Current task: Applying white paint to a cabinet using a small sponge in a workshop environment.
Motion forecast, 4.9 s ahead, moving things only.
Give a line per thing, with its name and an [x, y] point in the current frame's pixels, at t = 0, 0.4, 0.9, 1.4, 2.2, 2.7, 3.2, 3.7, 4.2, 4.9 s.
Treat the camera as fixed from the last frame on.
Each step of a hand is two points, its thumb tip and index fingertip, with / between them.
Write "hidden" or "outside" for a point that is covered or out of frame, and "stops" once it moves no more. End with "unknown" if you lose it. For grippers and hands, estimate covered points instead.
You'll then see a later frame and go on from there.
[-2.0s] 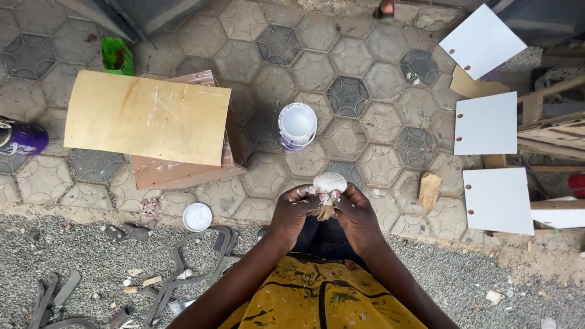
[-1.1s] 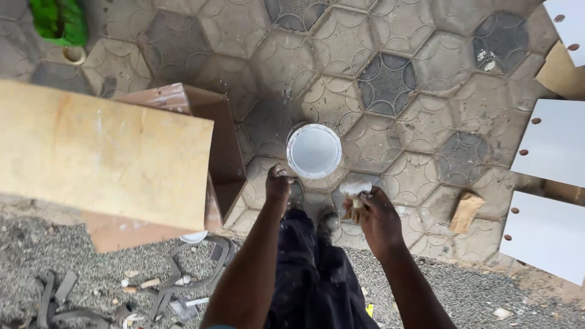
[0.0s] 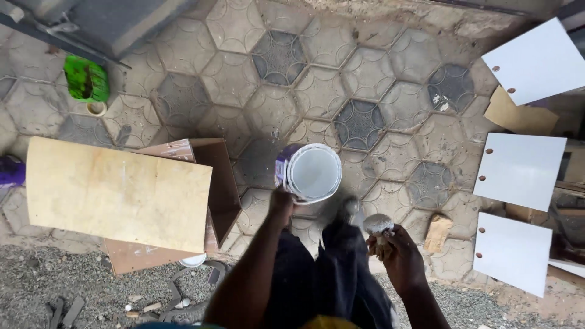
small paint-soaked sponge: [378, 227] [488, 158] outside outside outside outside outside hidden hidden hidden
white and purple paint bucket: [311, 172] [396, 118] outside outside outside outside outside outside outside hidden
left hand: [291, 197]/[289, 184] [372, 145]/[374, 125] outside outside outside outside unknown
right hand: [387, 234]/[385, 239] [502, 165]/[494, 168] outside outside outside outside outside unknown

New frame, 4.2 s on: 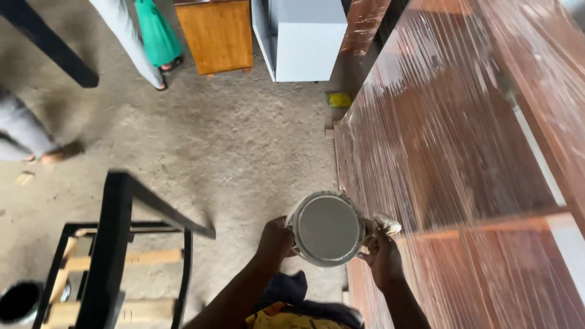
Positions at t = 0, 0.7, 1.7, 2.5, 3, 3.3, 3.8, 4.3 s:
small paint-soaked sponge: [387, 224] [331, 61] [301, 1] outside outside [297, 2] [296, 17] [297, 9]
white and purple paint bucket: [326, 228] [289, 69] [276, 7] outside [293, 2] [293, 1] [292, 0] [294, 5]
left hand: [290, 234]/[300, 224] [262, 76]/[271, 76] [258, 3]/[256, 15] outside/[276, 10] [289, 14]/[284, 17] [290, 14]/[286, 18] [289, 14]/[285, 14] [290, 18]/[287, 19]
right hand: [378, 224]/[359, 219] [319, 61]/[315, 67] [294, 2]/[297, 8] outside [290, 10]/[295, 13] [290, 15]/[294, 18] [292, 8]/[296, 12] [298, 1]/[297, 6]

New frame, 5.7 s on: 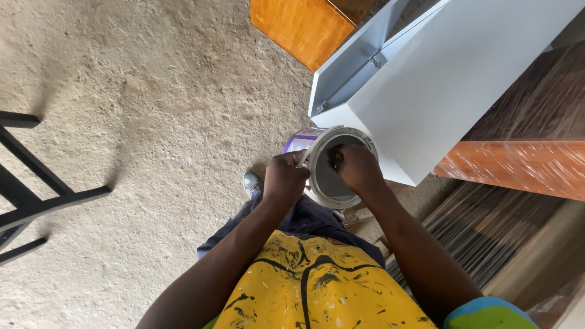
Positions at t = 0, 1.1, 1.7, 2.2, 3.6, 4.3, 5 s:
small paint-soaked sponge: hidden [332, 166] [330, 181] [327, 181] [356, 118] [289, 121] [403, 83]
white and purple paint bucket: [333, 165] [334, 165] [331, 164] [326, 162] [320, 105] [275, 106] [281, 110]
left hand: [297, 177]/[302, 162] [301, 173]/[304, 160] [301, 172]/[307, 160] [297, 171]/[304, 158] [298, 144]/[286, 136] [271, 133]/[265, 130] [336, 119]/[341, 128]
right hand: [338, 162]/[337, 161] [339, 156]/[340, 164] [335, 171]/[334, 171] [322, 165]/[326, 171] [363, 111]/[352, 109] [292, 113]/[286, 117] [415, 79]/[411, 76]

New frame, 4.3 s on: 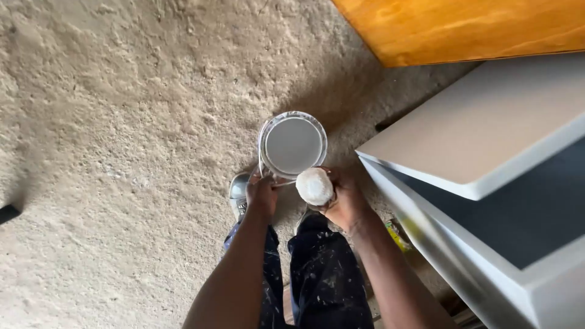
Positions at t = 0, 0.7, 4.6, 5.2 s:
small paint-soaked sponge: [314, 186] outside outside outside
left hand: [277, 180]/[268, 164] outside unknown
right hand: [325, 173]/[310, 171] outside outside outside

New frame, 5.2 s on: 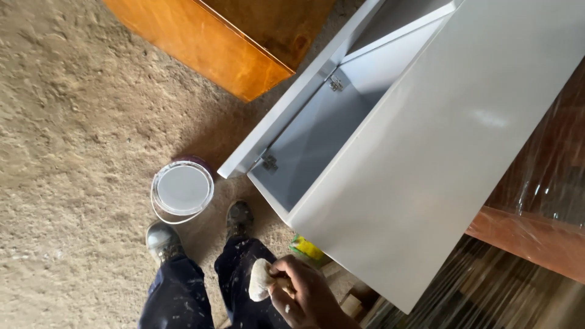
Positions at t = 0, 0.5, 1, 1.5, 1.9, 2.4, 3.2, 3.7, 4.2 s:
small paint-soaked sponge: [261, 280] [217, 303] [160, 284] [161, 219] hidden hidden [170, 199] [184, 205] [297, 278]
right hand: [271, 286]/[273, 279] [224, 296]/[225, 288] [165, 282]/[170, 274] [159, 220]/[163, 211] [181, 182]/[180, 179] [183, 179]/[182, 182] [178, 190]/[175, 191] [184, 197]/[182, 196] [311, 255]/[296, 247]

